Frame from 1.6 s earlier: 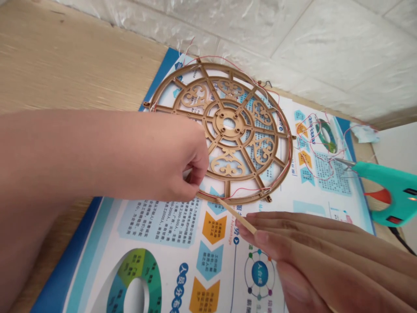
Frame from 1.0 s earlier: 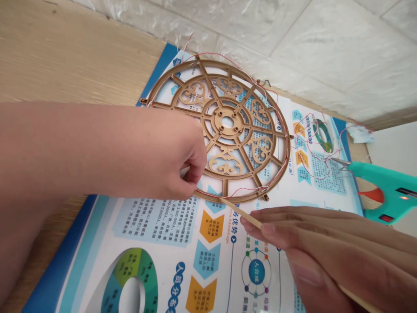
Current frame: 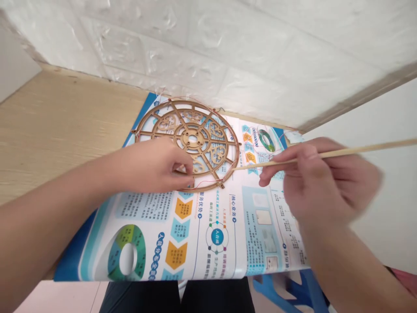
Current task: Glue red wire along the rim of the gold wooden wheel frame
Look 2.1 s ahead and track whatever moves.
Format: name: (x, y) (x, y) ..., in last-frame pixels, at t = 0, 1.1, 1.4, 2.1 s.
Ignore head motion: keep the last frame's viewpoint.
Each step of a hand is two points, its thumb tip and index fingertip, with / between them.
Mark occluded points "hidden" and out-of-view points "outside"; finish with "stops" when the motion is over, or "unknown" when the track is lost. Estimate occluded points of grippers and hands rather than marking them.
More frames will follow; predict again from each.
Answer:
thin bamboo skewer: (329, 155) (280, 161) (277, 163) (272, 165)
left hand: (193, 180)/(186, 182) (216, 182)/(199, 192) (218, 182)/(207, 192) (218, 184)/(202, 196)
right hand: (296, 151)/(280, 161) (263, 158)/(257, 172) (261, 159)/(253, 172) (259, 158)/(250, 175)

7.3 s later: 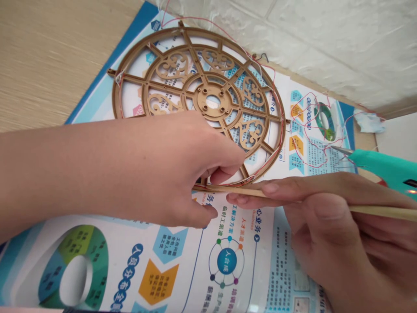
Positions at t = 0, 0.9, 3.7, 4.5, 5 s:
thin bamboo skewer: hidden (390, 194) (360, 245) (336, 215) (329, 211)
left hand: (215, 194)/(204, 184) (233, 183)/(226, 184) (219, 185)/(208, 186) (204, 187)/(200, 182) unknown

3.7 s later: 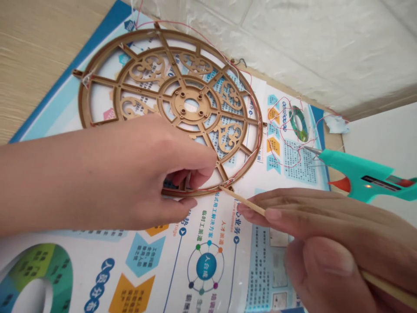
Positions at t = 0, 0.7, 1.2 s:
thin bamboo skewer: (309, 242) (300, 212) (293, 209)
left hand: (195, 189)/(184, 190) (182, 191)/(177, 187) unknown
right hand: (283, 232)/(253, 213) (256, 211)/(265, 203) (252, 211)/(262, 201)

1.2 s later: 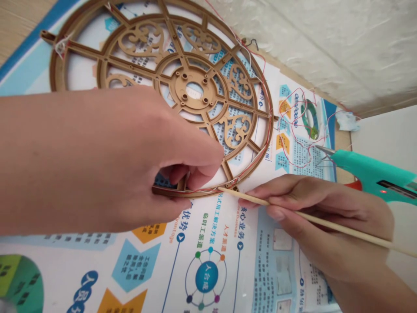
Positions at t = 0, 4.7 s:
thin bamboo skewer: (316, 220) (290, 241)
right hand: (260, 216)/(278, 209) (235, 226)/(240, 234)

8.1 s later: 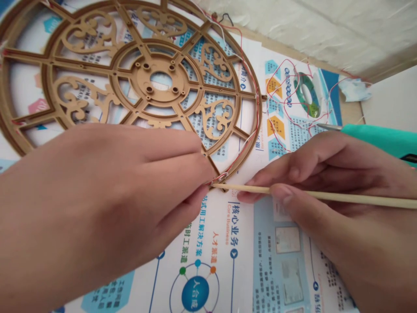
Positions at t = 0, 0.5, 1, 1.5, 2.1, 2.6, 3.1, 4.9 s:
thin bamboo skewer: (316, 195) (314, 196) (314, 200) (312, 194) (311, 198) (311, 192) (318, 191) (348, 205)
right hand: (258, 184)/(297, 186) (265, 183)/(300, 184) (264, 184)/(303, 185) (261, 185)/(296, 185) (256, 189)/(297, 183) (264, 173)/(300, 175) (265, 167)/(293, 167) (270, 181)/(308, 180)

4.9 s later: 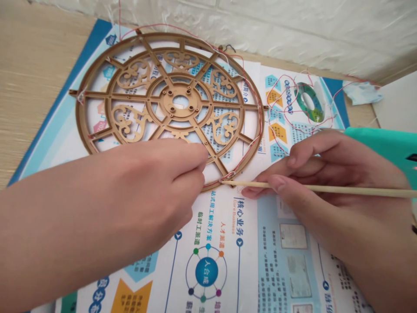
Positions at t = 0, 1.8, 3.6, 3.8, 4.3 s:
thin bamboo skewer: (321, 189) (320, 162) (317, 187) (312, 185) (308, 183)
right hand: (264, 174)/(292, 172) (251, 165)/(283, 172) (251, 180)/(275, 188) (249, 181)/(275, 188) (240, 185)/(269, 190)

